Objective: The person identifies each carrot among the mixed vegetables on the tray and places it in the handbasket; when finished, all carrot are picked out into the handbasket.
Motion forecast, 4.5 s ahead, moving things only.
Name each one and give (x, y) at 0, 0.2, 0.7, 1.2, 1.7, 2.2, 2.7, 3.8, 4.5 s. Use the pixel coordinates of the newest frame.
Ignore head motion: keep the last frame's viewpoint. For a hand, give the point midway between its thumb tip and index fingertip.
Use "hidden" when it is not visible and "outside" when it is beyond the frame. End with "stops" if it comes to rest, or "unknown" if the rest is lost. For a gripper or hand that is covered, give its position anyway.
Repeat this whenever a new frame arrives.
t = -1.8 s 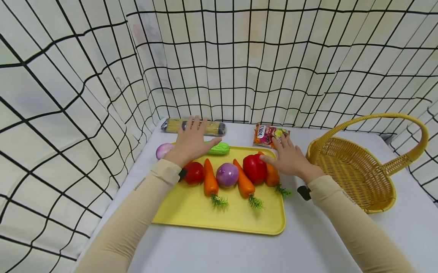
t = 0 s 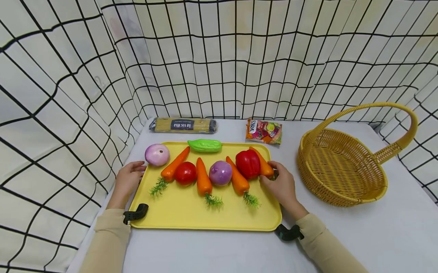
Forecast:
orange carrot with green top: (264, 165) (265, 164) (272, 160) (276, 157) (292, 158) (323, 163) (351, 162) (343, 152) (337, 160)
right hand: (256, 168) (258, 167) (268, 164) (272, 161) (289, 160) (327, 164) (355, 163) (338, 150) (333, 162)

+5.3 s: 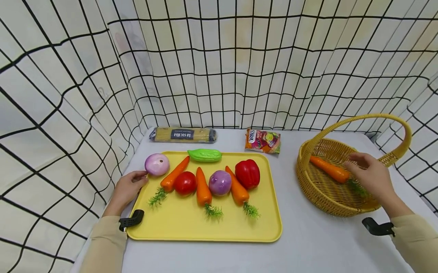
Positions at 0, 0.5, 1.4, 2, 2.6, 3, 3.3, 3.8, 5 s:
orange carrot with green top: (237, 188) (237, 188) (237, 188) (237, 188) (237, 187) (238, 188) (241, 189) (247, 188) (256, 175)
right hand: (337, 159) (318, 162) (247, 181) (236, 191) (230, 199) (232, 199) (233, 199) (241, 194) (258, 175)

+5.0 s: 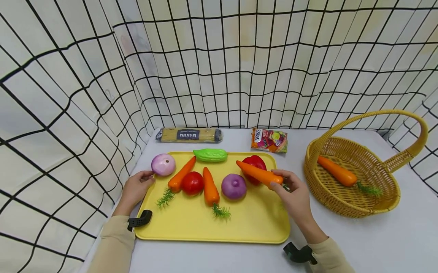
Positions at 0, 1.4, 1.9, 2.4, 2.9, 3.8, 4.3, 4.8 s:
orange carrot with green top: (262, 174) (341, 173) (356, 170) (339, 169) (333, 168) (330, 175) stops
right hand: (264, 175) (348, 166) (363, 167) (337, 169) (328, 167) (324, 175) (329, 174) (326, 167)

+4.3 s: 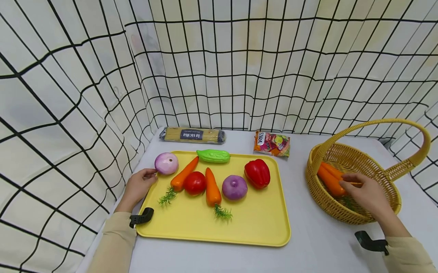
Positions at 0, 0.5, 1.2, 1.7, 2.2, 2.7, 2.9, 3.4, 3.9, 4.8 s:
orange carrot with green top: (212, 189) (212, 189) (212, 189) (212, 189) (212, 189) (212, 189) (212, 189) (211, 188) (212, 187) (223, 177)
right hand: (330, 179) (329, 172) (278, 183) (251, 186) (235, 189) (214, 194) (209, 194) (204, 190) (198, 193) (217, 183)

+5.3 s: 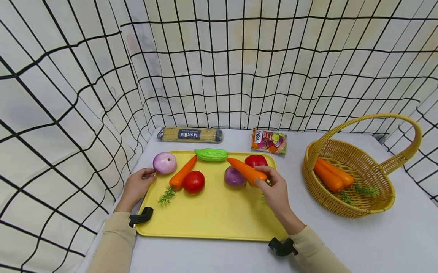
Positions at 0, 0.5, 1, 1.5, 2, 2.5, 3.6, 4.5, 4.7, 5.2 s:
orange carrot with green top: (248, 171) (267, 170) (285, 166) (299, 165) (319, 165) (337, 169) (358, 160) (355, 164) (353, 163) (348, 165)
right hand: (247, 173) (265, 176) (285, 170) (301, 167) (325, 166) (346, 168) (363, 163) (354, 163) (351, 162) (345, 165)

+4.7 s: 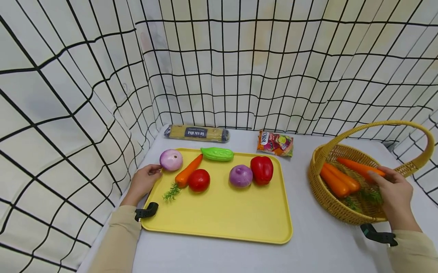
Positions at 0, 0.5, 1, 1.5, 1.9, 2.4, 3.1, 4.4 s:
orange carrot with green top: (362, 169) (357, 170) (352, 174) stops
right hand: (359, 167) (352, 170) (357, 170) (364, 167) (343, 170) (287, 177) (227, 176) (177, 170)

